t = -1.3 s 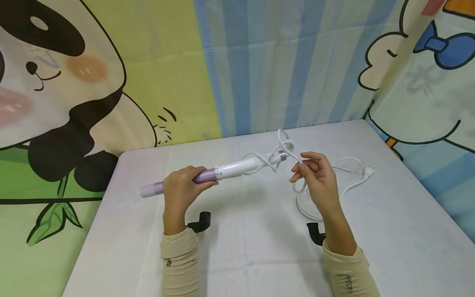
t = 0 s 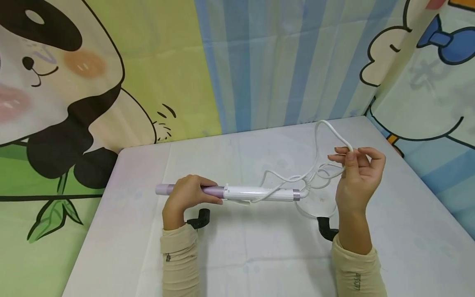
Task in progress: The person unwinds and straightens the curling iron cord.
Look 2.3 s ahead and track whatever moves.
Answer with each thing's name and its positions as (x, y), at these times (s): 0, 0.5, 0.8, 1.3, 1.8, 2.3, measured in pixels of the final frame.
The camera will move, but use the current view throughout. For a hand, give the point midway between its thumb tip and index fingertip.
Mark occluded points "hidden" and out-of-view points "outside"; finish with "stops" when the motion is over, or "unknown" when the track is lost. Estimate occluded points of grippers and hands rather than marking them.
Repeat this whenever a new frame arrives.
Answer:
white and purple curling iron: (227, 192) (227, 197) (224, 199) (185, 158) (162, 178) (132, 192)
white power cord: (318, 165) (333, 163) (320, 167) (322, 163) (301, 162) (293, 156)
left hand: (219, 200) (215, 202) (211, 200) (178, 165) (155, 183) (126, 197)
right hand: (354, 150) (377, 150) (362, 148) (370, 149) (307, 155) (308, 157)

